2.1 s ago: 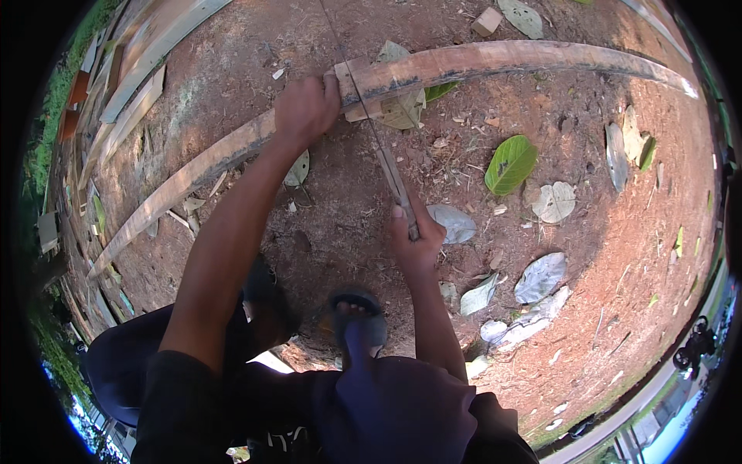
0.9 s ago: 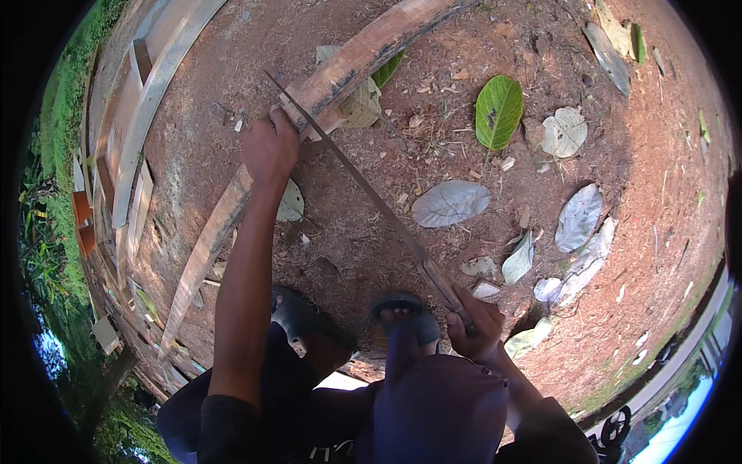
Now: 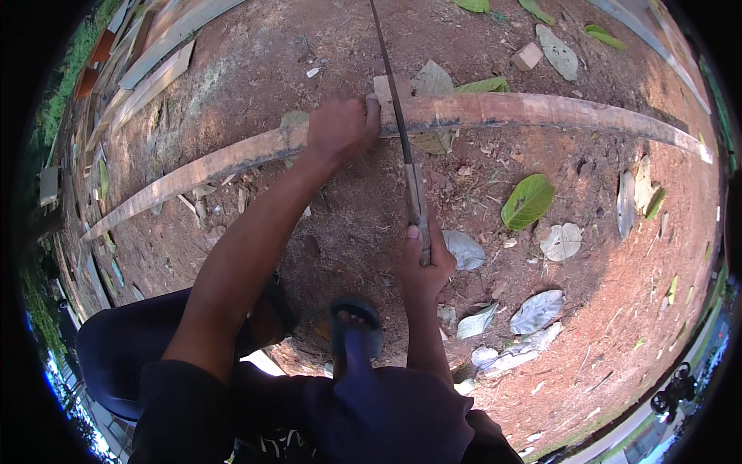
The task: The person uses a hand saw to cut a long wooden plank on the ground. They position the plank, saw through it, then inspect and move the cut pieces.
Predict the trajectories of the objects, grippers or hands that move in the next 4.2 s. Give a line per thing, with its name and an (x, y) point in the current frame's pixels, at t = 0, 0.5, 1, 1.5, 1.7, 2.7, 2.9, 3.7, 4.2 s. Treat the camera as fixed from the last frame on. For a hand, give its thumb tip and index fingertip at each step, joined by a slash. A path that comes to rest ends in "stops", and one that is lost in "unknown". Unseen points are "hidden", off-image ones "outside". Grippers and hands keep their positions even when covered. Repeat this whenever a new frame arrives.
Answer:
hand saw with wooden handle: (401, 125) (410, 156) (425, 236) (425, 228) (414, 202) (409, 156) (406, 154) (402, 108) (401, 102)
long narrow wooden plank: (365, 118) (367, 108) (360, 110) (363, 111) (356, 114) (360, 102) (357, 101) (362, 100) (365, 108)
left hand: (376, 97)/(361, 116) (380, 104)/(363, 95) (378, 134)/(357, 97) (362, 123)/(353, 99) (363, 125)/(355, 99) (366, 125)/(355, 93) (360, 122)/(354, 88) (368, 125)/(356, 88) (370, 128)/(358, 98)
right hand: (415, 234)/(427, 211) (425, 260)/(429, 258) (435, 342)/(434, 349) (433, 326)/(430, 333) (430, 297)/(426, 307) (420, 259)/(420, 275) (422, 268)/(422, 280) (415, 223)/(416, 243) (412, 219)/(416, 235)

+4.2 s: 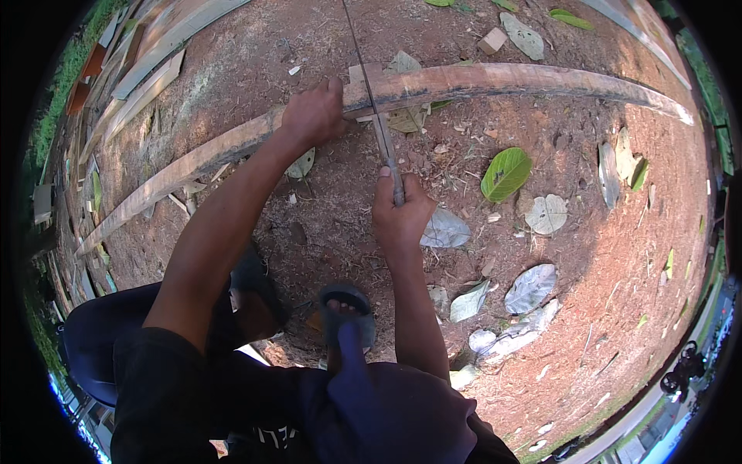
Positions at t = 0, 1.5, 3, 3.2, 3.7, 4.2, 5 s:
hand saw with wooden handle: (368, 88) (351, 84) (369, 104) (402, 206) (397, 188) (397, 174) outside
right hand: (388, 195)/(393, 211) (368, 179)/(381, 188) (392, 204)/(398, 223) (418, 306)/(417, 316) (410, 280)/(412, 288) (403, 260)/(407, 271) (356, 59)/(377, 71)

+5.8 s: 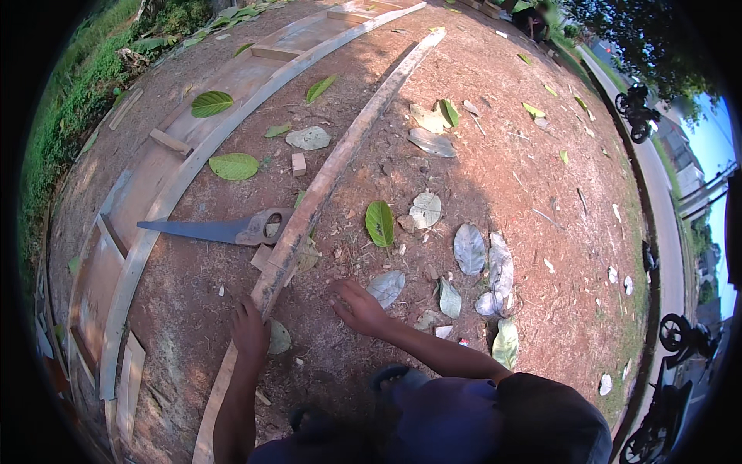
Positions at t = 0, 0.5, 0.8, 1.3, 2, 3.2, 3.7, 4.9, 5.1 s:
long narrow wooden plank: (264, 296) (303, 328) (317, 347) (314, 343) (317, 347) (273, 340) (288, 352) (290, 334) (288, 335)
flat rectangular wooden block: (264, 259) (264, 259) (264, 259) (264, 259) (264, 259) (402, 308) (414, 217) (380, 198) (379, 199)
left hand: (268, 324)/(243, 297) (291, 346)/(305, 336) (311, 351)/(326, 347) (318, 347)/(288, 326) (327, 350)/(292, 324) (281, 364)/(265, 350) (295, 378)/(274, 362) (291, 369)/(265, 358) (290, 369)/(265, 357)
right hand: (333, 302)/(333, 284) (367, 320)/(369, 306) (363, 321)/(366, 303) (354, 310)/(354, 296) (323, 277)/(325, 267) (401, 327)/(419, 303) (417, 237)/(428, 214) (385, 214)/(398, 195) (390, 220)/(402, 203)

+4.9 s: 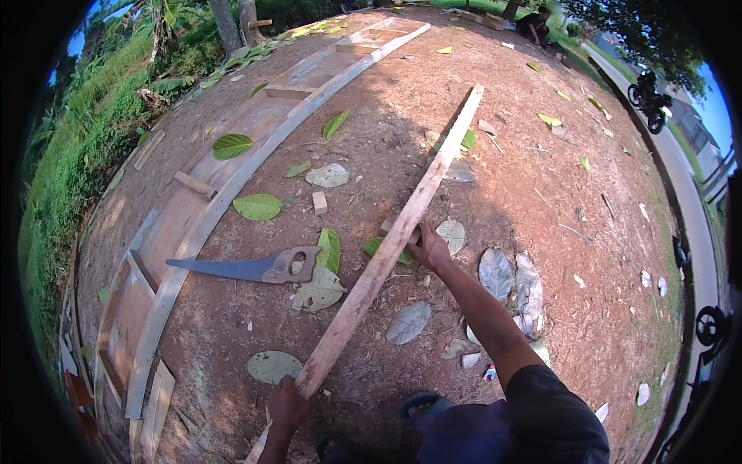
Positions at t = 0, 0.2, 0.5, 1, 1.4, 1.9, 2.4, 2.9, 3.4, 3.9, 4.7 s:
long narrow wooden plank: (318, 365) (316, 367) (318, 367) (318, 366) (314, 365) (318, 369) (314, 374) (310, 384) (286, 404) stops
broad bright green leaf: (388, 251) (388, 251) (388, 251) (388, 251) (394, 259) (483, 255) stops
left hand: (317, 399)/(292, 388) (317, 399)/(292, 387) (316, 398)/(292, 386) (315, 398)/(291, 386) (314, 398)/(290, 386) (317, 397)/(295, 384) (322, 397)/(296, 379) (303, 405)/(283, 394) (247, 460)/(245, 453) unknown
right hand: (407, 245)/(419, 224) (412, 250)/(424, 231) (437, 244)/(447, 230) (403, 268)/(414, 250) (413, 263)/(415, 253) (498, 273)/(504, 268) (467, 283)/(474, 267) (423, 298)/(426, 288) (527, 459)/(533, 454) unknown

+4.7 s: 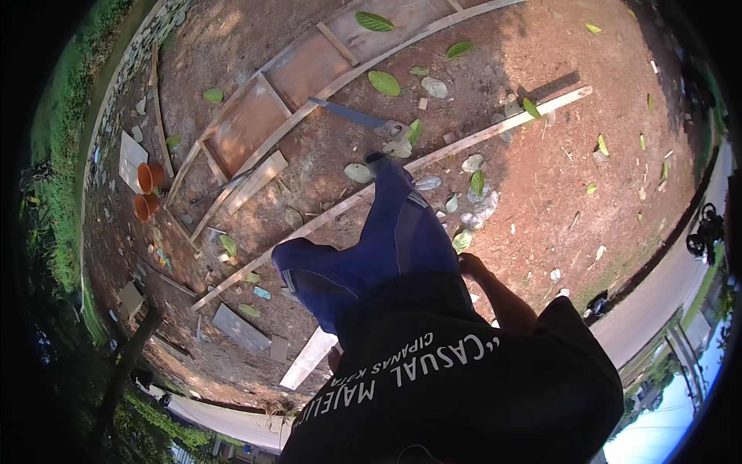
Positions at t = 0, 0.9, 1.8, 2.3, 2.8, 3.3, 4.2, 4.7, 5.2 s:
left hand: (308, 350)/(321, 353) (331, 314)/(333, 313) (305, 241)/(308, 237) (320, 293)/(324, 296) (299, 294)/(305, 291) (275, 346)/(281, 343) (232, 315)/(239, 309) (174, 323)/(177, 310) (176, 334)/(177, 325)
right hand: (448, 266)/(455, 267) (472, 285)/(476, 284) (464, 251)/(468, 250) (454, 225)/(456, 228) (420, 206)/(419, 209) (317, 212)/(315, 205) (146, 250)/(147, 247) (144, 299)/(143, 295) (149, 335)/(149, 332)

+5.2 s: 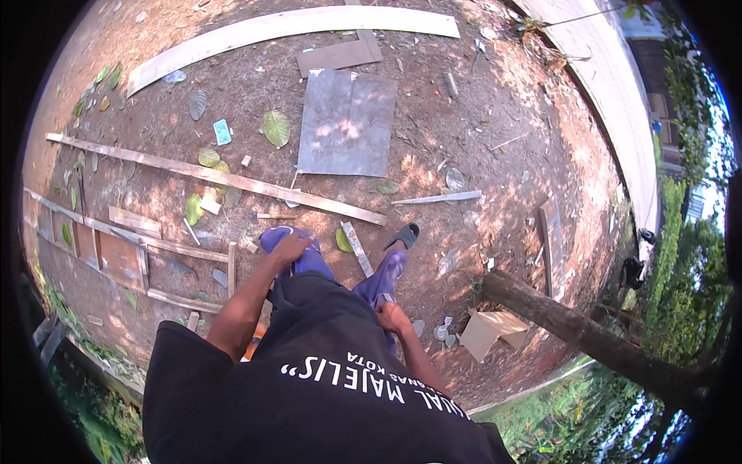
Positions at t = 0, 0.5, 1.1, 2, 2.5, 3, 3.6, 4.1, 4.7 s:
long narrow wooden plank: (185, 169) (185, 169) (233, 172) (281, 313) (319, 291) (321, 295) (313, 295) (311, 295) (302, 294)
left hand: (314, 241)/(307, 243) (406, 294)/(388, 301) (431, 305)/(414, 312) (378, 320)/(393, 283) (370, 296)/(390, 270) (373, 303)/(399, 269) (370, 303)/(396, 271) (369, 300)/(398, 274) (365, 300)/(391, 275)
right hand: (374, 313)/(379, 315) (397, 249)/(395, 238) (386, 226)/(384, 208) (420, 309)/(406, 300) (434, 300)/(421, 297) (438, 302)/(420, 296) (431, 302)/(421, 299) (430, 302)/(418, 296) (427, 303)/(411, 295)

